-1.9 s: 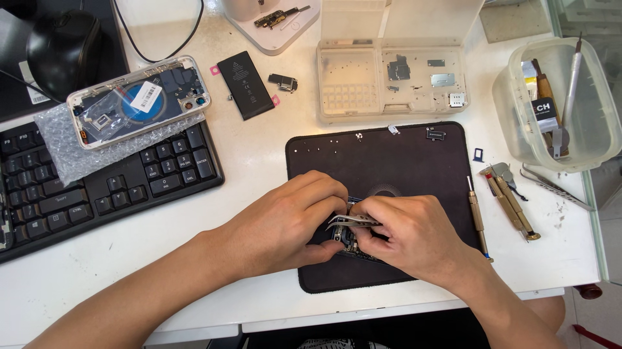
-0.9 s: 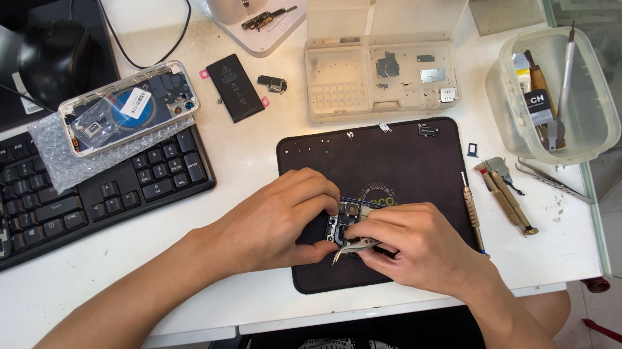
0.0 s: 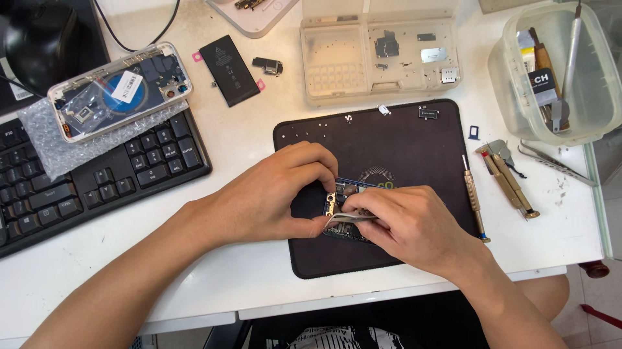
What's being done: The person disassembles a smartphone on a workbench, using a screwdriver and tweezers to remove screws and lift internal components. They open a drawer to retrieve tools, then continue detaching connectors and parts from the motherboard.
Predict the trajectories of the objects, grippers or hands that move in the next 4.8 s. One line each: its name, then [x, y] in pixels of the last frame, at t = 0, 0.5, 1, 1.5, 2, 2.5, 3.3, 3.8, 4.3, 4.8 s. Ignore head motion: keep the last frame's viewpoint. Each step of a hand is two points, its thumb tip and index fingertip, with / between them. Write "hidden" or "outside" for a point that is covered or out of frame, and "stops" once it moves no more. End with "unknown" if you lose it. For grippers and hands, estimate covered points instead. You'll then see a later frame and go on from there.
curved metal tweezers: [355, 216] [386, 197] [361, 212] [375, 206] [364, 217] [366, 211] [395, 208] [396, 215] [397, 215] [349, 209]
right hand: [354, 224]/[353, 206] [375, 205]/[368, 185] [359, 219]/[357, 201] [369, 216]/[363, 191] [350, 224]/[353, 204] [351, 217]/[351, 200] [379, 211]/[378, 187] [377, 208]/[380, 186] [373, 214]/[372, 191] [336, 219]/[333, 204]

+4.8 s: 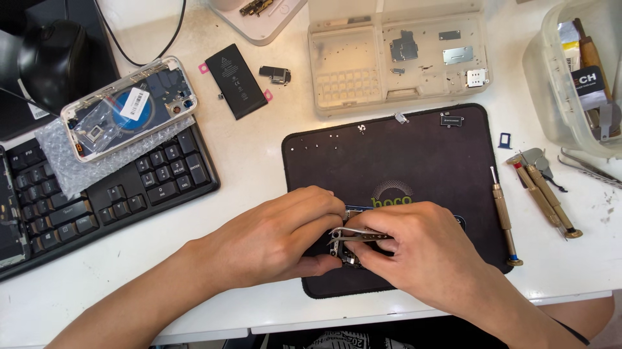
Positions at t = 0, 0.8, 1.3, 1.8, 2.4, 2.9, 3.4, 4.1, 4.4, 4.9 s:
curved metal tweezers: [364, 235] [365, 231] [375, 220] [376, 217] [384, 241] [382, 267] [383, 254] [385, 250] [384, 256] [379, 264]
left hand: [331, 268]/[339, 224] [330, 278]/[336, 225] [329, 271]/[341, 214] [333, 261]/[343, 208] [333, 249]/[349, 197] [338, 248]/[349, 198] [333, 246]/[350, 199] [334, 255]/[332, 246] [337, 253]/[335, 244] [335, 255]/[338, 245]
right hand: [349, 246]/[347, 228] [349, 247]/[351, 233] [352, 239]/[355, 240] [351, 235]/[361, 242] [369, 251]/[366, 230] [358, 259]/[365, 241] [364, 250]/[364, 234] [367, 247]/[364, 230] [364, 253]/[364, 235] [367, 264]/[358, 232]

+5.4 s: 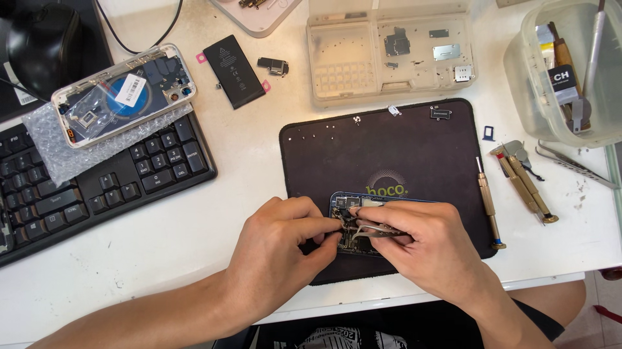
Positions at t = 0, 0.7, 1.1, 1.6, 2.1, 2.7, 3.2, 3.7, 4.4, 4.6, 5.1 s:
curved metal tweezers: [379, 231] [365, 211] [360, 220] [361, 222] [364, 219] [359, 227] [360, 229] [382, 218] [391, 150] [394, 88] [209, 34]
small front camera module with metal bracket and flex cables: [344, 222] [344, 227] [338, 231] [336, 233] [338, 232] [336, 235] [335, 235] [351, 236] [353, 162] [350, 103] [183, 64]
left hand: [333, 240]/[339, 227] [331, 241]/[336, 231] [330, 245]/[336, 234] [324, 256]/[332, 237] [311, 251]/[325, 232] [308, 249]/[323, 233] [312, 249]/[314, 237] [310, 245]/[333, 226] [316, 224]/[309, 216] [310, 222]/[302, 214] [307, 227]/[286, 223]
right hand: [370, 236]/[358, 207] [353, 228]/[353, 218] [355, 234]/[350, 214] [354, 235]/[353, 221] [353, 235]/[350, 217] [352, 240]/[353, 223] [352, 242]/[353, 226] [365, 238]/[368, 226] [371, 164]/[379, 160] [370, 108]/[375, 103] [209, 58]/[221, 51]

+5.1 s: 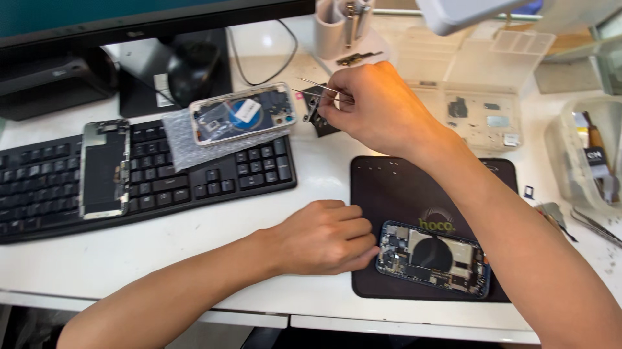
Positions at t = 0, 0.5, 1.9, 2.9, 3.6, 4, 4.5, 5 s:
curved metal tweezers: [330, 94] [215, 96] [407, 261] [413, 251] [431, 265] [435, 281] [409, 278] [413, 286]
small front camera module with metal bracket and flex cables: [312, 111] [199, 118] [186, 137] stops
left hand: [372, 254]/[356, 246] [367, 256]/[349, 244] [372, 278]/[389, 215] [371, 282]/[381, 256] [379, 284]/[393, 261] [379, 281]/[398, 254] [379, 284]/[396, 251] [379, 285]/[391, 263]
right hand: [327, 110]/[333, 106] [220, 114]/[228, 112] [393, 264]/[405, 249] [402, 255]/[408, 240] [422, 273]/[432, 248] [429, 291]/[436, 270] [408, 290]/[414, 268] [419, 296]/[424, 275]

